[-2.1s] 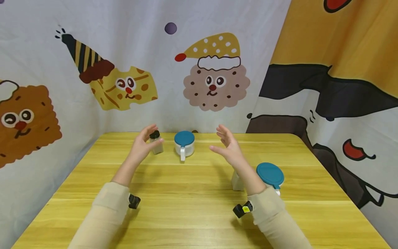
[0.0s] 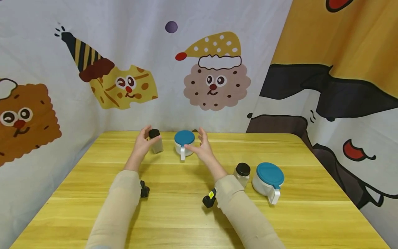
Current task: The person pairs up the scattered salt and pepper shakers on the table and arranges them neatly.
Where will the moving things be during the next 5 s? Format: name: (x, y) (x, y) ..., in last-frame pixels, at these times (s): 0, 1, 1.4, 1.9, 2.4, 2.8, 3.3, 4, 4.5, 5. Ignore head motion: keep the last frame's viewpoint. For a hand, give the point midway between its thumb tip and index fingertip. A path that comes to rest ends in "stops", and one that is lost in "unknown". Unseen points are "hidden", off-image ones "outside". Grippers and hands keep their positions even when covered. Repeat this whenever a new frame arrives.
left hand: (155, 130) (157, 131) (157, 130) (157, 130) (157, 130) (157, 130) (157, 130) (158, 131) (159, 132) (163, 132)

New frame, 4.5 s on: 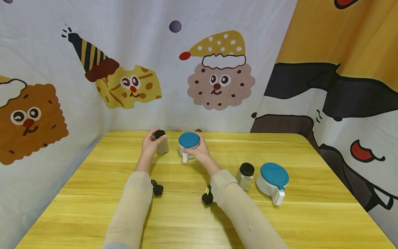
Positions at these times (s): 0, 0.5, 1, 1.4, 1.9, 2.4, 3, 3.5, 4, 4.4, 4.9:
glass shaker with black cap: (162, 142) (166, 142) (164, 143) (166, 144) (166, 146) (165, 148) (165, 150) (164, 152) (162, 154) (162, 158) (162, 161)
white seasoning pot with blue lid: (189, 145) (189, 146) (189, 146) (188, 146) (188, 147) (188, 150) (188, 152) (189, 154) (190, 157) (191, 159) (191, 162)
left hand: (163, 131) (167, 132) (166, 132) (167, 134) (168, 137) (168, 138) (168, 141) (166, 143) (165, 145) (165, 149) (165, 152)
right hand: (190, 141) (191, 142) (190, 142) (189, 142) (190, 143) (190, 145) (190, 148) (191, 150) (192, 153) (193, 155) (193, 158)

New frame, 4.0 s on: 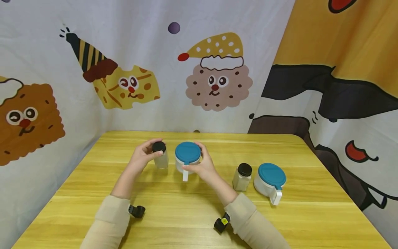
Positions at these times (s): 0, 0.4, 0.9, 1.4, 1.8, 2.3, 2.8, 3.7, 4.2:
glass shaker with black cap: (160, 155) (160, 158) (160, 161) (159, 164) (157, 167) (157, 168) (157, 170) (158, 173) (157, 173)
white seasoning pot with blue lid: (188, 157) (190, 159) (189, 162) (188, 166) (187, 169) (185, 171) (184, 174) stops
left hand: (163, 146) (164, 149) (163, 153) (162, 156) (161, 158) (160, 160) (160, 163) (161, 166) (161, 167)
right hand: (190, 154) (191, 156) (191, 159) (190, 163) (189, 166) (187, 168) (186, 171) stops

